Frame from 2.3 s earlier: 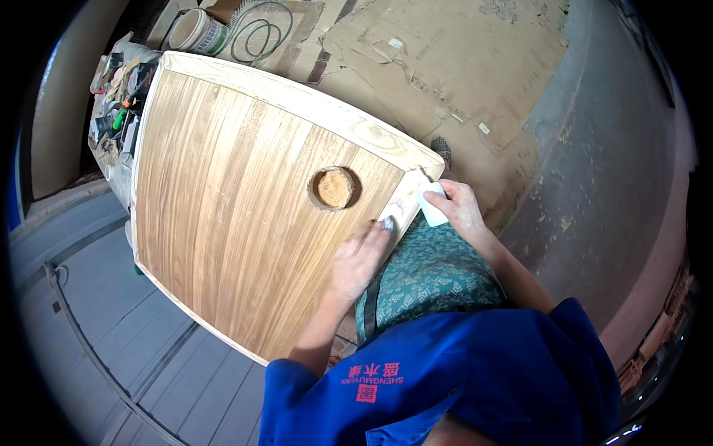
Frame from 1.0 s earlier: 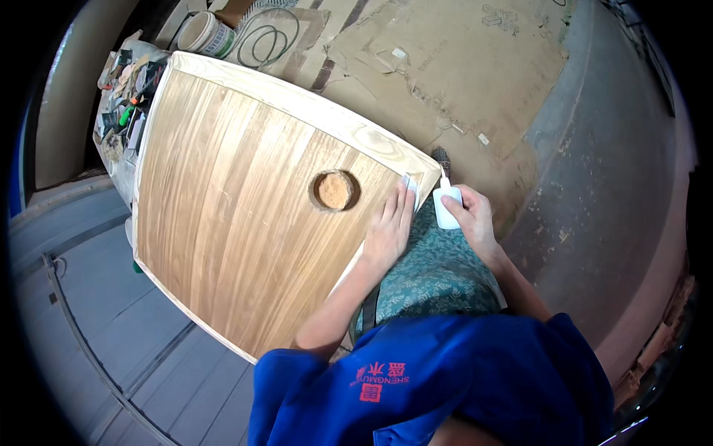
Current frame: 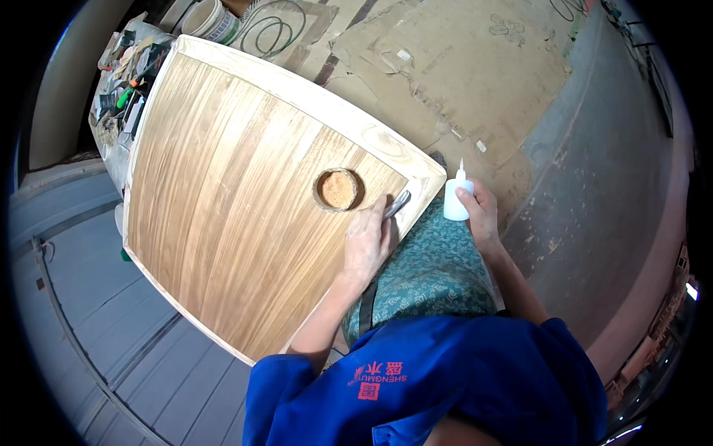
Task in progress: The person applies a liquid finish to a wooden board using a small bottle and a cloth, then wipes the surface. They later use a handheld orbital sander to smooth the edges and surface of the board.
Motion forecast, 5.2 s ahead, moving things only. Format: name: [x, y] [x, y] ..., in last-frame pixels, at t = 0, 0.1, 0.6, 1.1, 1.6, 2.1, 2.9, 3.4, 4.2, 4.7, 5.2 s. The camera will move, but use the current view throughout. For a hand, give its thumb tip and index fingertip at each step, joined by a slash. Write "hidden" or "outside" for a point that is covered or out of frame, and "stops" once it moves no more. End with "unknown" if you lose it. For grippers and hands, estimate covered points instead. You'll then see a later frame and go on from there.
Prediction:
small white glue bottle: [458, 197] [458, 197] [437, 197] [417, 204] [433, 190] [445, 194] [451, 197] [431, 199] [399, 155] [384, 123] [381, 122]
folded light blue sandpaper: [397, 204] [398, 203] [401, 214] [388, 220] [396, 196] [409, 183] [414, 198] [403, 197] [360, 204] [360, 212] [373, 210]
left hand: [388, 221]/[384, 195] [388, 219]/[385, 198] [398, 219]/[396, 214] [382, 211]/[390, 206] [400, 217]/[401, 212] [422, 205]/[422, 193] [413, 209]/[418, 185] [415, 207]/[416, 189] [364, 207]/[359, 206] [370, 215]/[366, 205] [377, 217]/[368, 206]
right hand: [457, 190]/[451, 183] [455, 190]/[450, 183] [418, 211]/[424, 193] [399, 217]/[403, 199] [417, 202]/[426, 176] [429, 209]/[434, 186] [436, 202]/[446, 186] [427, 206]/[431, 189] [387, 157]/[386, 148] [371, 121]/[377, 115] [371, 124]/[377, 116]

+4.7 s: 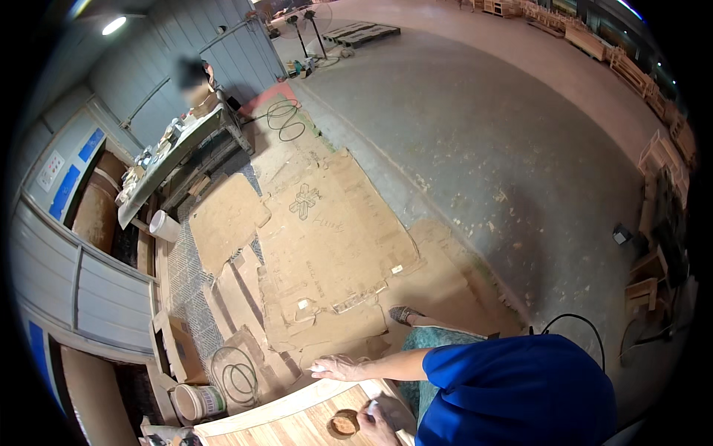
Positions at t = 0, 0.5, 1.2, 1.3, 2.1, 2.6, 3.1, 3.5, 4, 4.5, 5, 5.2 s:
small white glue bottle: [320, 368] [319, 369] [320, 373] [320, 373] [319, 373] [325, 352] [326, 363] [322, 372] [324, 368] [323, 367] [327, 354] [328, 351]
round cup of sawdust filler: [344, 424] [344, 424] [344, 424] [344, 424] [344, 424] [344, 424] [344, 424] [344, 424] [344, 424] [344, 424] [344, 424] [334, 434]
left hand: [378, 403]/[372, 402] [383, 399]/[374, 401] [381, 399]/[378, 401] [381, 398]/[378, 400] [383, 398]/[381, 400] [372, 398]/[371, 400] [382, 404]/[375, 401] [366, 387]/[365, 390] [365, 391]/[364, 393] [365, 389]/[363, 390] [364, 387]/[364, 391] [353, 403]/[355, 405]
right hand: [313, 377]/[315, 368] [316, 377]/[315, 369] [317, 380]/[320, 370] [318, 380]/[321, 371] [319, 378]/[322, 370] [321, 360]/[324, 352] [324, 368]/[324, 360] [321, 375]/[323, 368] [320, 377]/[322, 367] [320, 376]/[322, 366] [320, 361]/[325, 355] [320, 361]/[326, 355]

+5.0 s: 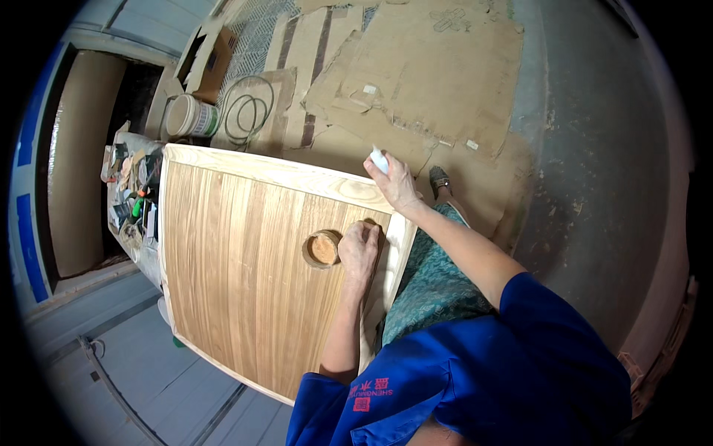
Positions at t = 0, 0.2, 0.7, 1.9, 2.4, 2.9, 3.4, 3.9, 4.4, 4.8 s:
small white glue bottle: [380, 162] [384, 160] [381, 162] [385, 162] [386, 151] [351, 197] [344, 197] [312, 316] [318, 325] [333, 322]
round cup of sawdust filler: [323, 249] [311, 250] [288, 259] [288, 259] [288, 259] [288, 259] [325, 264] [298, 371] [288, 372] [294, 368]
left hand: [379, 225]/[372, 228] [354, 230]/[352, 234] [365, 217]/[368, 209] [390, 244]/[387, 245] [382, 277]/[380, 268] [387, 312]/[384, 308] [364, 383]/[363, 381] [353, 402]/[353, 403] [352, 405]/[352, 405] [318, 406]/[317, 405]
right hand: [368, 163]/[375, 161] [369, 163]/[376, 161] [367, 165]/[376, 163] [370, 164]/[377, 163] [372, 158]/[380, 155] [340, 211]/[345, 205] [341, 209]/[341, 203] [310, 323]/[307, 316] [310, 328]/[311, 322] [321, 323]/[325, 315]

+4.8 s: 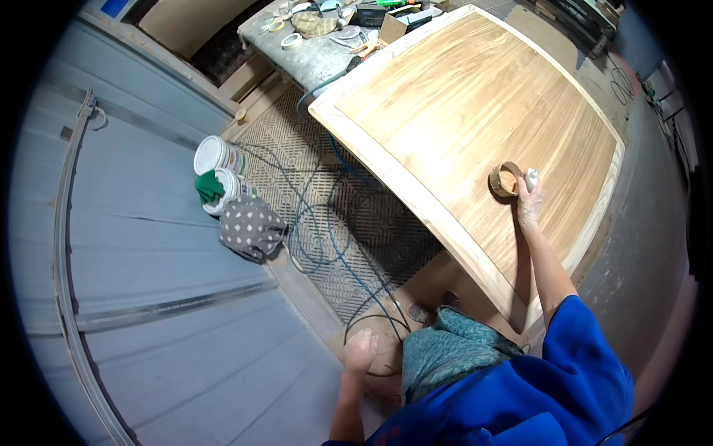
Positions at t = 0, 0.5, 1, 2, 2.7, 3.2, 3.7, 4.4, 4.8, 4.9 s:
small white glue bottle: [531, 180] [526, 188] [526, 192] [515, 173] [514, 170] [512, 168] [479, 95] [359, 47] [346, 53] [343, 54]
round cup of sawdust filler: [506, 181] [498, 177] [497, 165] [496, 138] [496, 139] [493, 139] [445, 72] [336, 45] stops
left hand: [376, 338]/[371, 337] [339, 262]/[335, 261] [339, 168]/[338, 165] [410, 170]/[413, 169] [381, 150]/[386, 151] [403, 164]/[405, 164] [367, 139]/[367, 139] [350, 128]/[354, 128] [333, 114]/[342, 111] [330, 108]/[336, 106]
right hand: [517, 176]/[521, 172] [517, 184]/[521, 183] [519, 186]/[520, 192] [510, 167]/[511, 180] [507, 163]/[512, 174] [506, 160]/[512, 171] [469, 93]/[474, 103] [352, 50]/[363, 52] [336, 51]/[349, 50] [341, 57]/[354, 49]

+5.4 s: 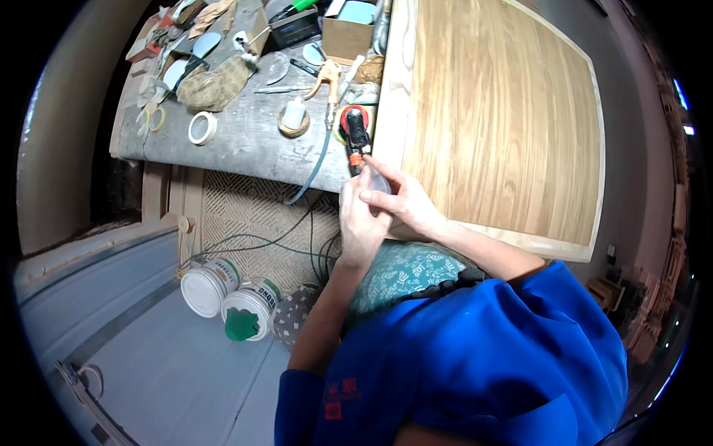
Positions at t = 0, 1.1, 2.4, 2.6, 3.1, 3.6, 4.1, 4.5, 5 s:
folded light blue sandpaper: [377, 181] [434, 214] [417, 207] [415, 207] hidden hidden hidden [425, 137] [353, 72]
left hand: [387, 203]/[366, 168] [373, 186]/[363, 168] [372, 192]/[369, 175] [373, 192]/[369, 176] [351, 192]/[348, 182] [320, 188]/[314, 190] [359, 181]/[337, 172] [367, 146]/[355, 127] [367, 141]/[370, 115]
right hand: [365, 195]/[364, 164] [439, 223]/[438, 219] [416, 213]/[420, 207] [412, 214]/[418, 209] [422, 219]/[424, 215] [568, 245]/[569, 244] [565, 226]/[565, 225] [423, 110]/[419, 108] [373, 39]/[393, 44]

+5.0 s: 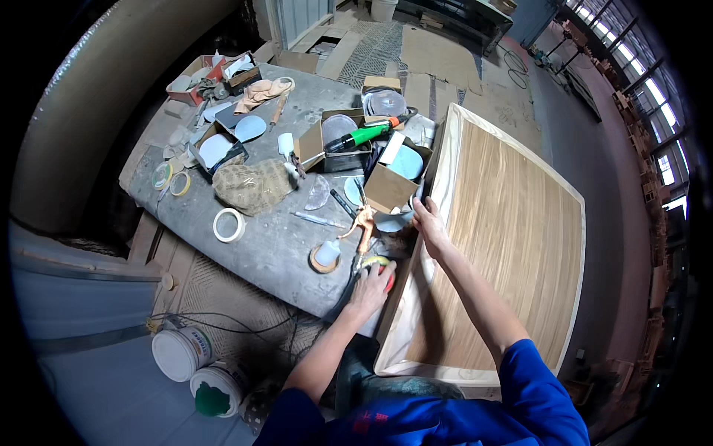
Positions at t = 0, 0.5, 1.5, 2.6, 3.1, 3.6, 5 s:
folded light blue sandpaper: [391, 221] [391, 221] [391, 221] [391, 221] [329, 223] [313, 228] [313, 228]
red and black orbital sander: [378, 274] [371, 277] [367, 273] [364, 280] [361, 231] [359, 266] [353, 366]
open cardboard box of blue sanding discs: [397, 174] [391, 174] [341, 146] stops
crumpled brown rag: [403, 228] [403, 228] [403, 228] [403, 232] [345, 197] [342, 190] [342, 190]
orange air blow gun: [362, 224] [362, 224] [362, 224] [362, 224] [327, 239] [327, 220] [327, 220]
round grey-purple sanding disc: hidden hidden hidden hidden hidden [415, 245] [370, 361]
left hand: [383, 287]/[391, 265] [376, 291]/[386, 276] [375, 293]/[384, 277] [375, 303]/[376, 278] [369, 238]/[368, 220] [364, 275]/[360, 257] [354, 363]/[351, 339]
right hand: [413, 198]/[424, 197] [405, 175]/[415, 177] [393, 156]/[391, 153] [390, 208]/[403, 192] [350, 183]/[358, 163] [412, 225]/[414, 223] [383, 356]/[399, 363]

